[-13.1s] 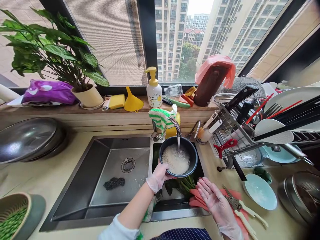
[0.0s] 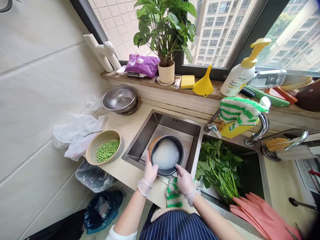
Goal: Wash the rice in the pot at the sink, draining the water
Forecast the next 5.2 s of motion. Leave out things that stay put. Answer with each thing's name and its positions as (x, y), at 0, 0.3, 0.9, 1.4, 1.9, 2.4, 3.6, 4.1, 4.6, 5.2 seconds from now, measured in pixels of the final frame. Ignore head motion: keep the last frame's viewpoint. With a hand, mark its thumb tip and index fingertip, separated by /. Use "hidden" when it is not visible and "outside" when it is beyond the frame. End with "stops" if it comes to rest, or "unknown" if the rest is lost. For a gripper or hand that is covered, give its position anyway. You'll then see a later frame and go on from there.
copper-colored rice pot with dark interior: (166, 155) (166, 156) (165, 154) (165, 155) (166, 155) (166, 154) (167, 152) (168, 151) (169, 151) (171, 150)

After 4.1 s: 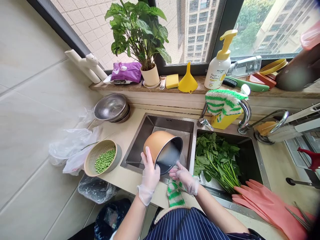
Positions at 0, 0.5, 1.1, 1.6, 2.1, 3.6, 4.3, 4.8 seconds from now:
copper-colored rice pot with dark interior: (163, 151) (164, 151) (166, 150) (166, 150) (166, 152) (232, 148) (227, 149) (226, 150)
right hand: (173, 174)/(176, 162) (173, 175)/(176, 162) (173, 175)/(175, 161) (172, 175)/(175, 161) (178, 174)/(177, 160) (243, 162)/(243, 157) (241, 163)/(238, 158) (239, 164)/(237, 158)

